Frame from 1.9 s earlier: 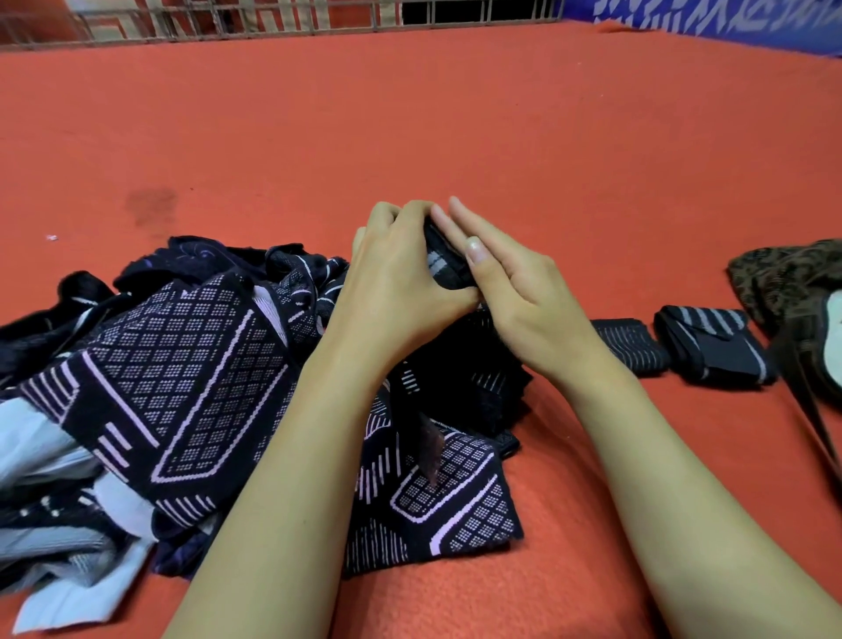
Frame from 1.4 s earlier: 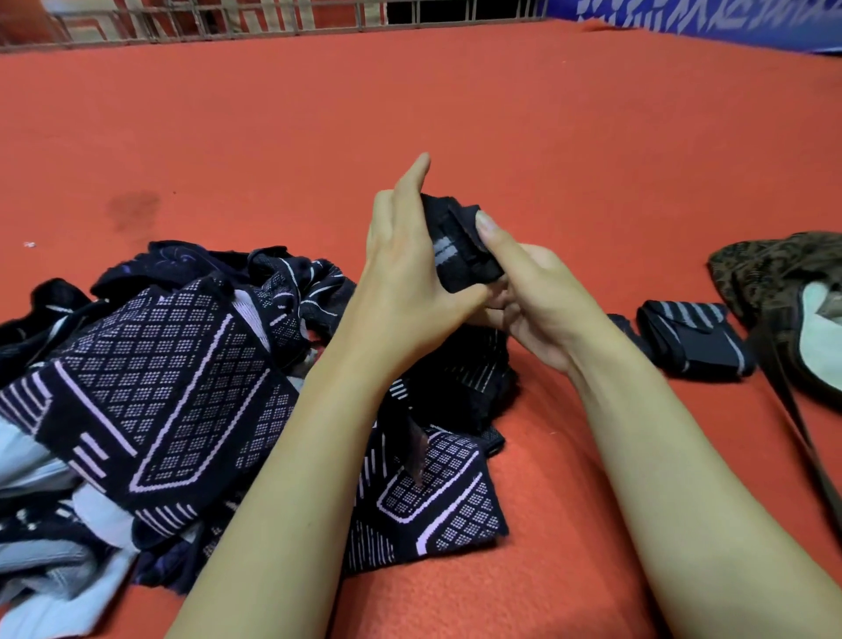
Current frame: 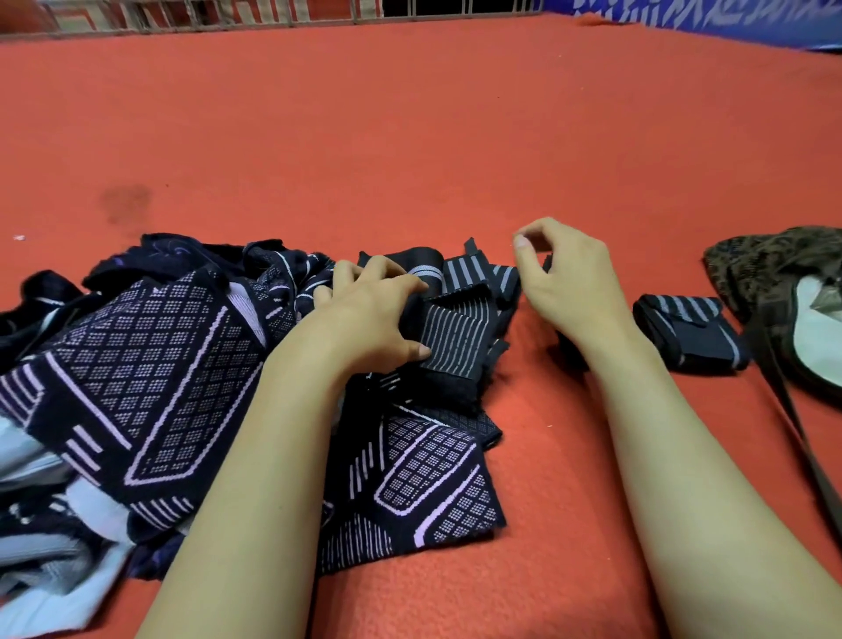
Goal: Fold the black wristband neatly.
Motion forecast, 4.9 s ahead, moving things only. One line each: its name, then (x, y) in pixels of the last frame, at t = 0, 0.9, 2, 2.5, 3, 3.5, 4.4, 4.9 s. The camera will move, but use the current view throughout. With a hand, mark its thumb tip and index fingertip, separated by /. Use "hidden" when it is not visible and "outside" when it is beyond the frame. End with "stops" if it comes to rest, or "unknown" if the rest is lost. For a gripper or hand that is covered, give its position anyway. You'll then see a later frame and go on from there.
black wristband with two gray center stripes: (549, 266) (580, 275) stops
black wristband with thin pinstripes: (458, 340) (503, 272) (475, 272) (444, 264) (408, 225) (377, 231) (377, 212) (403, 205)
left hand: (431, 348)/(430, 285) (452, 248)/(457, 271) (469, 211)/(481, 198) (417, 159)/(430, 149) (365, 144)/(362, 104) (320, 142)/(307, 107) (342, 162)/(340, 135) (387, 198)/(382, 157)
right hand: (520, 240)/(516, 244) (512, 210)/(492, 209) (510, 208)/(474, 237) unknown

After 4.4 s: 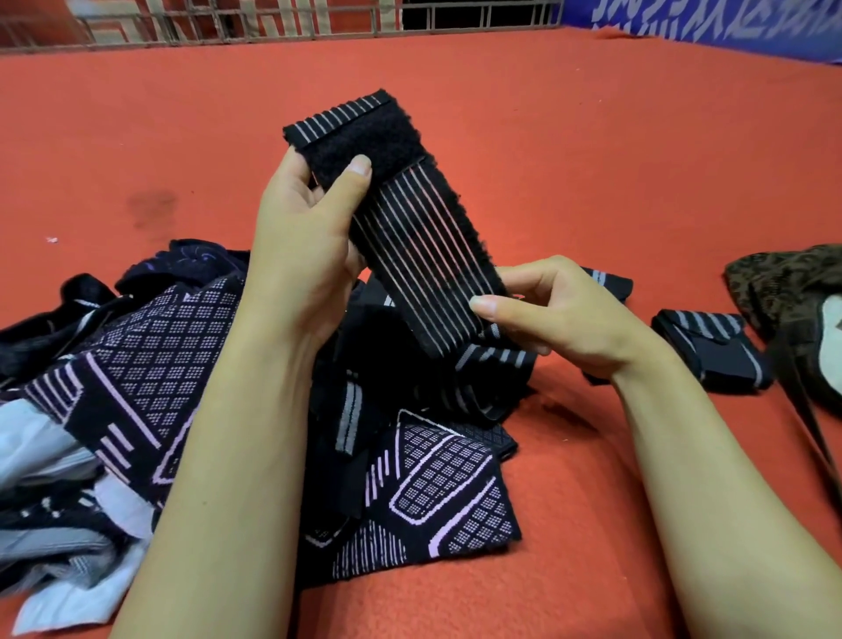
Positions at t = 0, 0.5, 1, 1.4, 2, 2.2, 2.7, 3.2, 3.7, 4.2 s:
black wristband with thin pinstripes: (401, 224) (426, 218) (437, 228) (432, 213) (439, 249) (440, 259) (445, 247) (452, 245) (444, 228) (452, 240)
left hand: (368, 175)/(367, 148) (411, 210)/(406, 170) (429, 238)/(428, 194) (428, 236)/(423, 178) (432, 225)/(436, 218) (435, 227)/(438, 228) (423, 219)/(441, 228) (430, 233)/(438, 233) (430, 218)/(432, 203) (435, 250)/(451, 236)
right hand: (474, 303)/(468, 321) (506, 296)/(479, 265) (488, 252)/(469, 267) (475, 250)/(468, 241) (473, 254)/(469, 296) (455, 276)/(466, 310) (479, 285)/(452, 282) (479, 246)/(460, 253) (462, 269)/(458, 247) (477, 242)/(477, 219)

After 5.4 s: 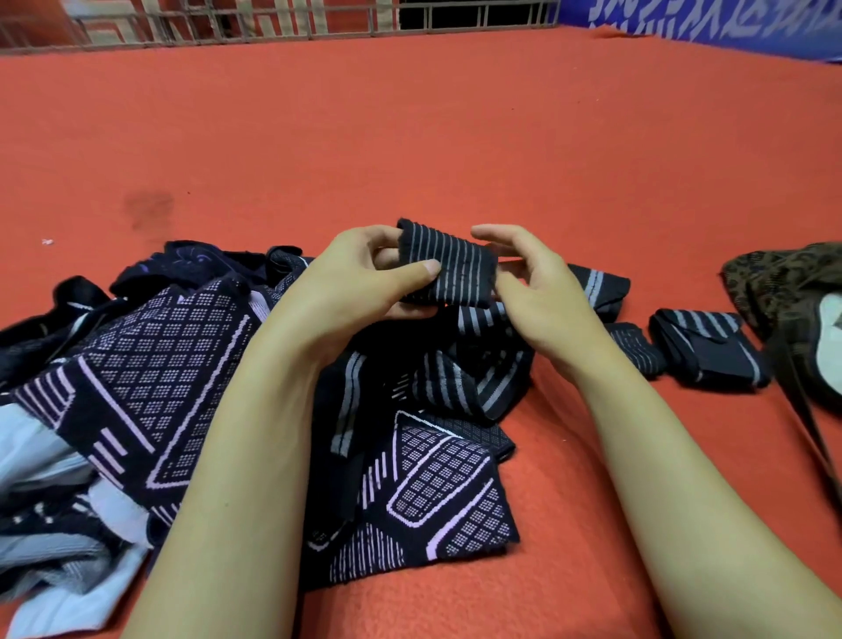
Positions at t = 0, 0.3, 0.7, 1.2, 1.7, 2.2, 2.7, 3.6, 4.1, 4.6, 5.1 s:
black wristband with thin pinstripes: (449, 265) (455, 231) (443, 230) (399, 214) (427, 269) (437, 259) (433, 258) hidden (494, 257) (594, 254) (639, 345)
left hand: (429, 266)/(433, 255) (428, 232)/(436, 220) (432, 233)/(436, 216) (404, 216)/(410, 188) (411, 264)/(433, 259) (413, 258)/(427, 255) (412, 209)/(433, 195) (471, 232)/(488, 246) (474, 249)/(469, 245) (511, 257)/(496, 264) (510, 300)/(519, 308)
right hand: (492, 265)/(469, 232) (440, 278)/(455, 259) (427, 284)/(421, 281) (449, 277)/(453, 286) (501, 211)/(445, 243) (463, 246)/(453, 242) (454, 266)/(448, 254) (470, 234)/(476, 237) (506, 215)/(502, 256) (539, 222)/(522, 241) (607, 306)/(602, 316)

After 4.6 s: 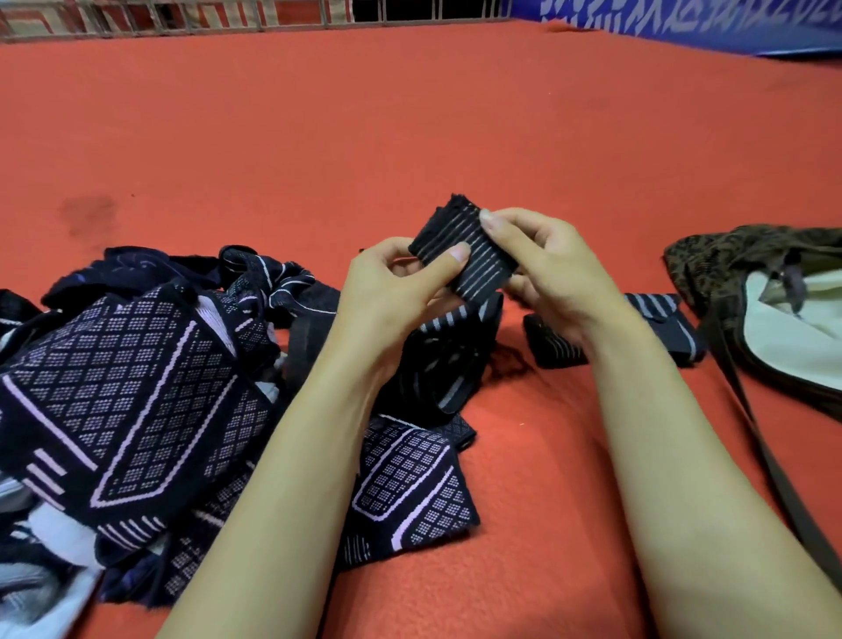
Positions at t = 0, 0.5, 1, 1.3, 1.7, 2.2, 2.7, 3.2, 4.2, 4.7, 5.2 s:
black wristband with thin pinstripes: (464, 250) (575, 330) (608, 320) stops
black wristband with wide gray stripes: (451, 353) (451, 353) (471, 320) (467, 344) (452, 338) (447, 310) (419, 307) (418, 306) (457, 278) (452, 273) (470, 303)
black support sleeve with gray pattern: (453, 432) (453, 432) (453, 432) (453, 432) (453, 432) (453, 432) (453, 432) (419, 392) (416, 353) (427, 338) (417, 330)
left hand: (460, 252)/(448, 259) (464, 294)/(473, 300) (458, 349)/(467, 308) (450, 319)/(447, 288) (414, 280)/(431, 274) (403, 314)/(418, 312) (367, 245)/(380, 240) (386, 238)/(385, 234) (371, 271)/(407, 246) (400, 258)/(403, 274) (385, 240)/(400, 266)
right hand: (485, 216)/(471, 235) (559, 294)/(555, 304) (545, 266)/(542, 271) (447, 321)/(467, 290) (445, 309)/(441, 290) (461, 208)/(455, 200) (417, 237)/(397, 232) (373, 294)/(424, 299) (419, 247)/(441, 279) (408, 229)/(403, 209) (386, 253)/(360, 263)

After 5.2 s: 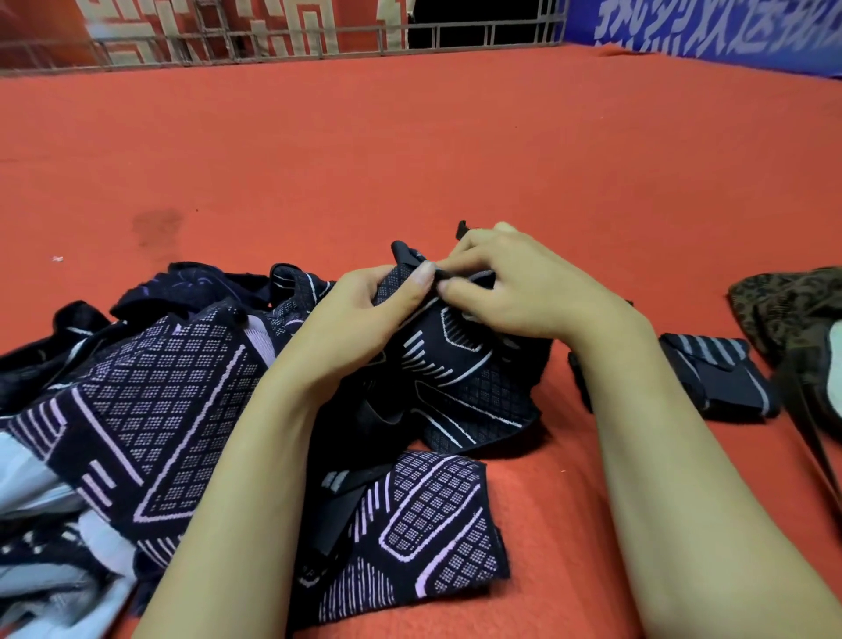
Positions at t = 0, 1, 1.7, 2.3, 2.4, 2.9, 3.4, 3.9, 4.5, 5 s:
black wristband with wide gray stripes: (520, 345) (480, 341) (463, 326) (509, 346) (510, 347) (546, 329) (492, 246) (481, 261) (465, 279) (452, 292)
black support sleeve with gray pattern: (458, 362) (430, 385) (414, 379) (426, 393) (428, 396) (422, 397) (396, 413) stops
left hand: (431, 269)/(444, 295) (427, 328)/(388, 344) (409, 267)/(396, 269) (430, 282)/(429, 301) (431, 289)/(423, 311) (423, 306)/(429, 331) (485, 280)/(471, 257) (469, 293)/(464, 272) unknown
right hand: (431, 283)/(405, 291) (434, 255)/(443, 277) (430, 262)/(416, 272) (433, 294)/(432, 304) (430, 300)/(428, 310) (501, 247)/(497, 266) (499, 143)/(481, 154) (484, 151)/(470, 147) unknown

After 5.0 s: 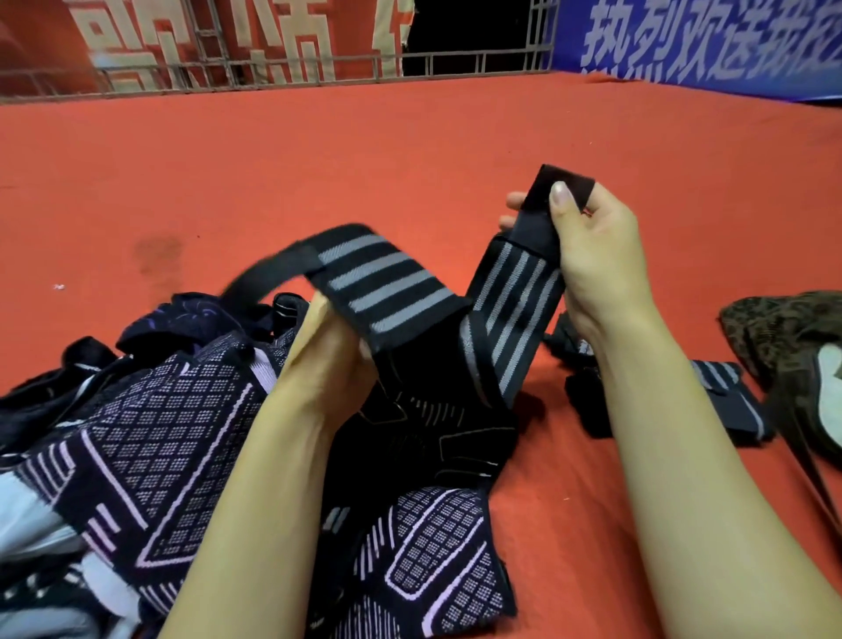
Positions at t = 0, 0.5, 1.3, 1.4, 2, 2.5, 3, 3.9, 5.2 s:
black wristband with wide gray stripes: (454, 323) (447, 344) (461, 350) (462, 346) (455, 345) (462, 342) (446, 337) (465, 332) (449, 306)
left hand: (374, 272)/(395, 264) (407, 248)/(416, 245) (448, 272)/(463, 275) (449, 264)/(464, 269) (441, 268)/(449, 256) (439, 275)/(438, 243) (413, 251)/(429, 259) (417, 280)/(432, 248) (415, 263)/(419, 238)
right hand: (560, 187)/(538, 192) (470, 213)/(454, 262) (493, 198)/(488, 214) (483, 210)/(471, 228) (469, 247)/(470, 265) (476, 236)/(471, 226) (506, 278)/(452, 248) (470, 272)/(455, 288) (459, 270)/(456, 278)

